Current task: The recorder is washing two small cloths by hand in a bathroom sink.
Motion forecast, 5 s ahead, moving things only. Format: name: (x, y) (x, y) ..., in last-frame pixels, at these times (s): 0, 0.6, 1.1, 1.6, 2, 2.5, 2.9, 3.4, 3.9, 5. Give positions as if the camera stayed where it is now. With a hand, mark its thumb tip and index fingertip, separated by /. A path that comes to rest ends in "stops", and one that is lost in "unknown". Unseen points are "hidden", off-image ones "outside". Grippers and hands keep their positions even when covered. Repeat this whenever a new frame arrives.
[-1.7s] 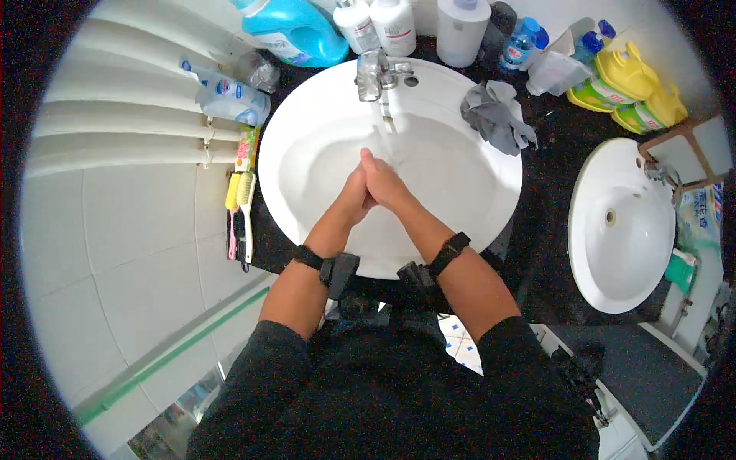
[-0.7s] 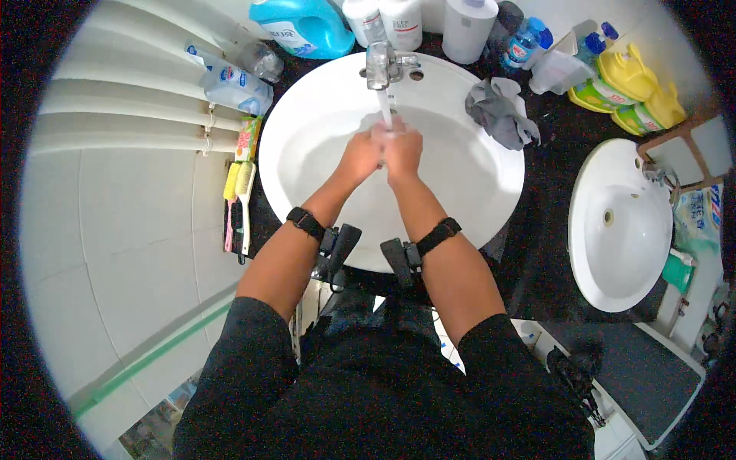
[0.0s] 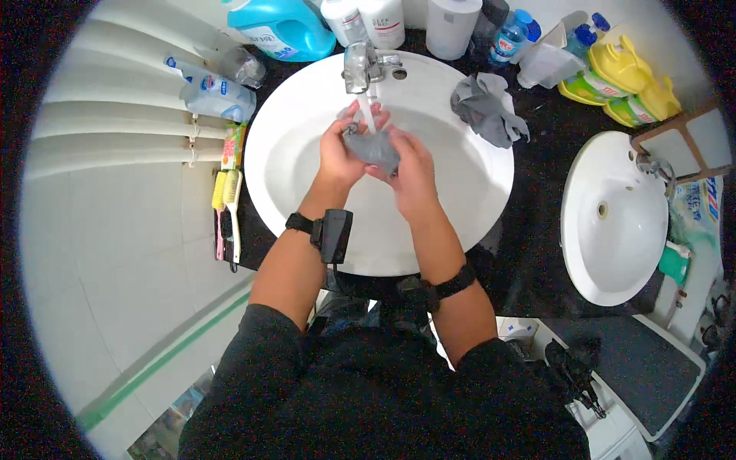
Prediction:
small grey cloth: (371, 147) hidden hidden hidden hidden (384, 135) (361, 148) (358, 145) (353, 151) (338, 119)
left hand: (354, 115)/(370, 105) (359, 115)/(391, 121) (381, 129)/(392, 135) (380, 126)/(387, 131) (379, 118)/(388, 123) (357, 107)/(386, 122) (305, 143)/(329, 139) (354, 156)/(367, 154) (325, 144)/(328, 144) (326, 112)/(332, 108)
right hand: (400, 131)/(391, 131) (361, 125)/(371, 123) (377, 120)/(378, 130) (374, 119)/(367, 126) (383, 117)/(376, 115) (368, 130)/(375, 130) (360, 118)/(358, 119) (365, 121)/(359, 128) (388, 137)/(381, 133) (385, 147)/(373, 143)

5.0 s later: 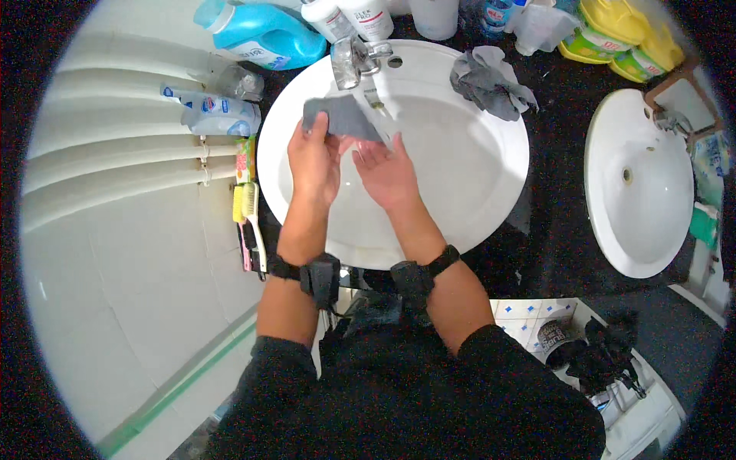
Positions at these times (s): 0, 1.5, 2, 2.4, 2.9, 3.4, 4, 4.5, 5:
small grey cloth: (342, 117) (380, 135) (378, 134) (383, 140) (385, 134) (365, 134) (387, 117) (387, 128) (384, 128)
left hand: (328, 112)/(334, 107) (362, 132)/(366, 115) (357, 136)/(369, 124) (352, 147)/(377, 135) (381, 151)/(381, 151) (371, 147)/(362, 152) (366, 111)/(399, 108) (379, 110)/(395, 120) (374, 110)/(396, 116)
right hand: (395, 138)/(383, 136) (397, 134)/(394, 123) (395, 129)/(389, 121) (390, 122)/(385, 123) (391, 143)/(382, 128) (386, 137)/(385, 133) (382, 121)/(379, 141) (374, 150)/(375, 151) (376, 137)/(375, 153)

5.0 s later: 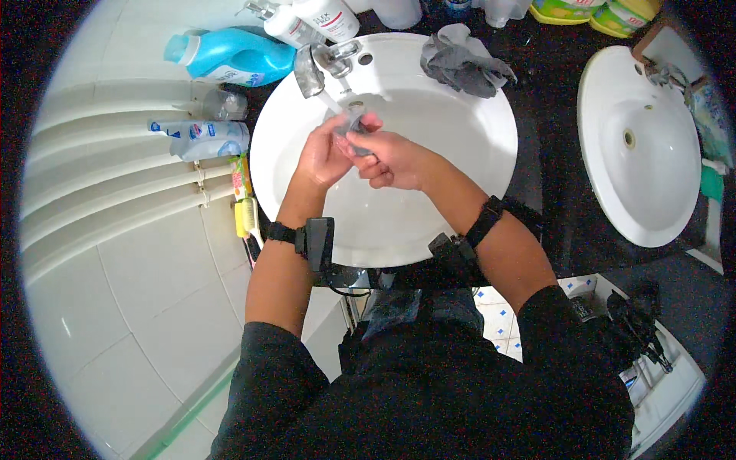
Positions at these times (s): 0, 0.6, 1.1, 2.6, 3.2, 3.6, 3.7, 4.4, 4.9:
small grey cloth: (357, 130) (360, 143) (368, 155) (361, 164) hidden hidden hidden hidden hidden
grey and white cloth: (465, 61) (465, 61) (381, 103) (373, 118) (342, 126) (343, 182) (344, 175) (351, 172) (335, 164)
left hand: (344, 114)/(368, 115) (349, 124)/(360, 124) (357, 124)/(370, 124) (346, 121)/(372, 129) (337, 114)/(366, 112) (340, 140)/(359, 144) (342, 143)/(359, 149) (353, 161)/(352, 145) (332, 174)/(335, 163)
right hand: (348, 142)/(350, 157) (378, 133)/(381, 114) (386, 119)/(385, 79) (355, 116)/(364, 125) (331, 129)/(354, 100) (329, 184)/(320, 133) (330, 177)/(321, 145) (345, 155)/(343, 145) (350, 139)/(346, 144)

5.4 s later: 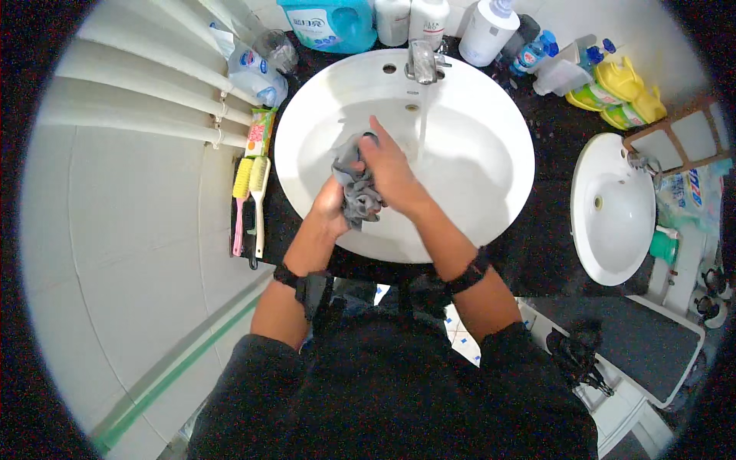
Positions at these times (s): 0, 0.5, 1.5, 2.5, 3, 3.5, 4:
grey and white cloth: (358, 182) (324, 195) (345, 225) (328, 239) (332, 234) (319, 248) (357, 230)
left hand: (351, 157)/(376, 170) (312, 181)/(336, 171) (332, 214)/(354, 204) (313, 229)/(336, 218) (316, 223)/(340, 213) (305, 236)/(327, 227) (337, 222)/(361, 213)
right hand: (367, 144)/(375, 125) (435, 66)/(432, 55) (446, 73)/(426, 70) (429, 94)/(419, 92) (442, 70)/(441, 53) (428, 64)/(431, 57) (438, 129)/(439, 116)

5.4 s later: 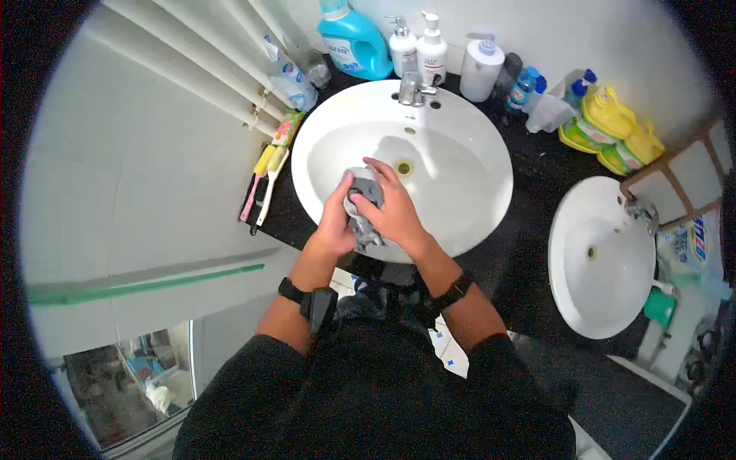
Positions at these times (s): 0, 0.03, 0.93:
grey and white cloth: (366, 205) (366, 203) (422, 161)
left hand: (356, 178)/(378, 182) (357, 174)/(381, 181) (392, 124)/(421, 150)
right hand: (361, 192)/(369, 170) (361, 191)/(370, 168) (478, 151)/(457, 139)

